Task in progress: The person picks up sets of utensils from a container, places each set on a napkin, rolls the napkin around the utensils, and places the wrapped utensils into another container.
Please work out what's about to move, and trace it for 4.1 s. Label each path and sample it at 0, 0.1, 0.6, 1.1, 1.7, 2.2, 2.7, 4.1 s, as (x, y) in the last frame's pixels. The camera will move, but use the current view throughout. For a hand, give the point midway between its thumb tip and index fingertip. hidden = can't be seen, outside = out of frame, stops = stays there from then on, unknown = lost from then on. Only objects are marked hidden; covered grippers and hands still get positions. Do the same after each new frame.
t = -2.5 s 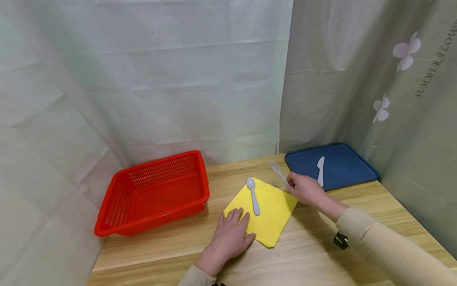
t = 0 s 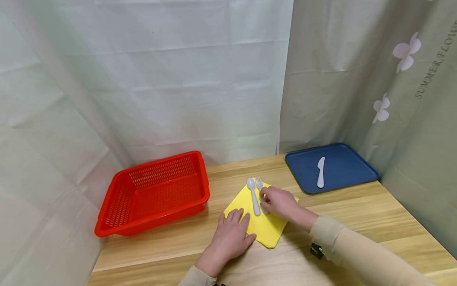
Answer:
right hand: (254, 202) (254, 203) (250, 204) (249, 204) (251, 203) (255, 200) (257, 196) (271, 188)

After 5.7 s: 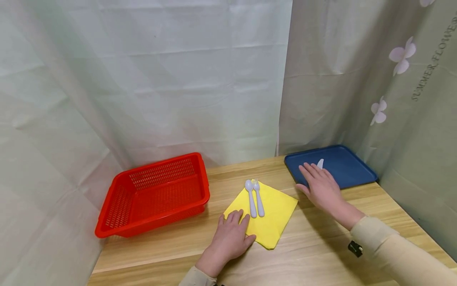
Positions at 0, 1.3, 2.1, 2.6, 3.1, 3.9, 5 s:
white plastic knife: (321, 164) (321, 164) (321, 164) (321, 164) (320, 169) (314, 170) (309, 173)

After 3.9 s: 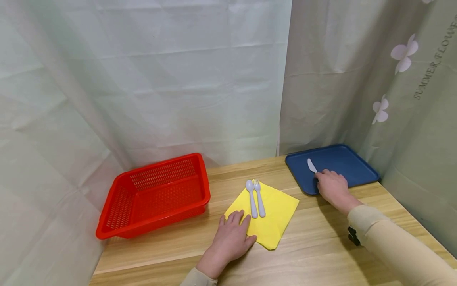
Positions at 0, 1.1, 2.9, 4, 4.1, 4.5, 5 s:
white plastic knife: (315, 171) (309, 173) (306, 170) (299, 171) (298, 171) (294, 174) (288, 177)
right hand: (311, 180) (311, 181) (307, 179) (300, 182) (299, 183) (295, 186) (288, 190)

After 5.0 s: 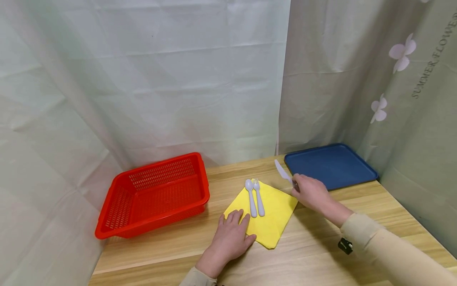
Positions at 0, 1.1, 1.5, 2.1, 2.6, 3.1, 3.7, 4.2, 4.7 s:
white plastic knife: (287, 176) (275, 183) (272, 186) (274, 189) (272, 192) (272, 194) (270, 195) (268, 195) (265, 193)
right hand: (288, 189) (276, 196) (275, 197) (275, 199) (271, 200) (268, 201) (267, 210) (264, 209) (261, 208)

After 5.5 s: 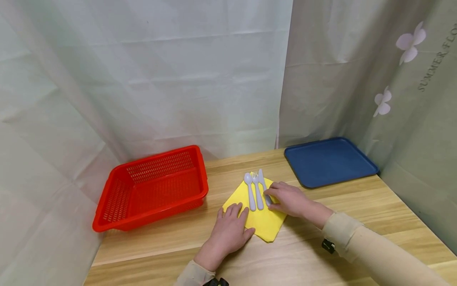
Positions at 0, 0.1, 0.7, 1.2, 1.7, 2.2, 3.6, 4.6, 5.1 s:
white plastic knife: (265, 188) (265, 188) (276, 183) stops
right hand: (260, 203) (260, 203) (262, 204) (264, 208) (265, 212) (267, 220) (268, 234) (266, 226) (266, 219)

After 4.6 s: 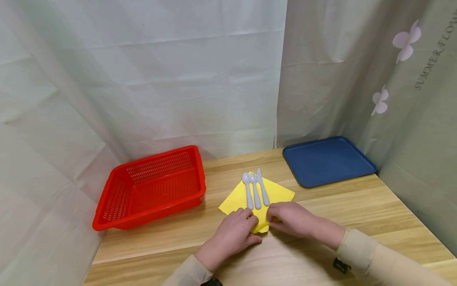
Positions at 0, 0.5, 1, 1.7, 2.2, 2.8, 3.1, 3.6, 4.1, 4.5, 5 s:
left hand: (250, 236) (248, 226) (249, 214) (246, 198) (244, 192) stops
right hand: (263, 225) (263, 218) (263, 212) (262, 202) (262, 197) (264, 196) (265, 194) (268, 195) (262, 197) (257, 198) (257, 199)

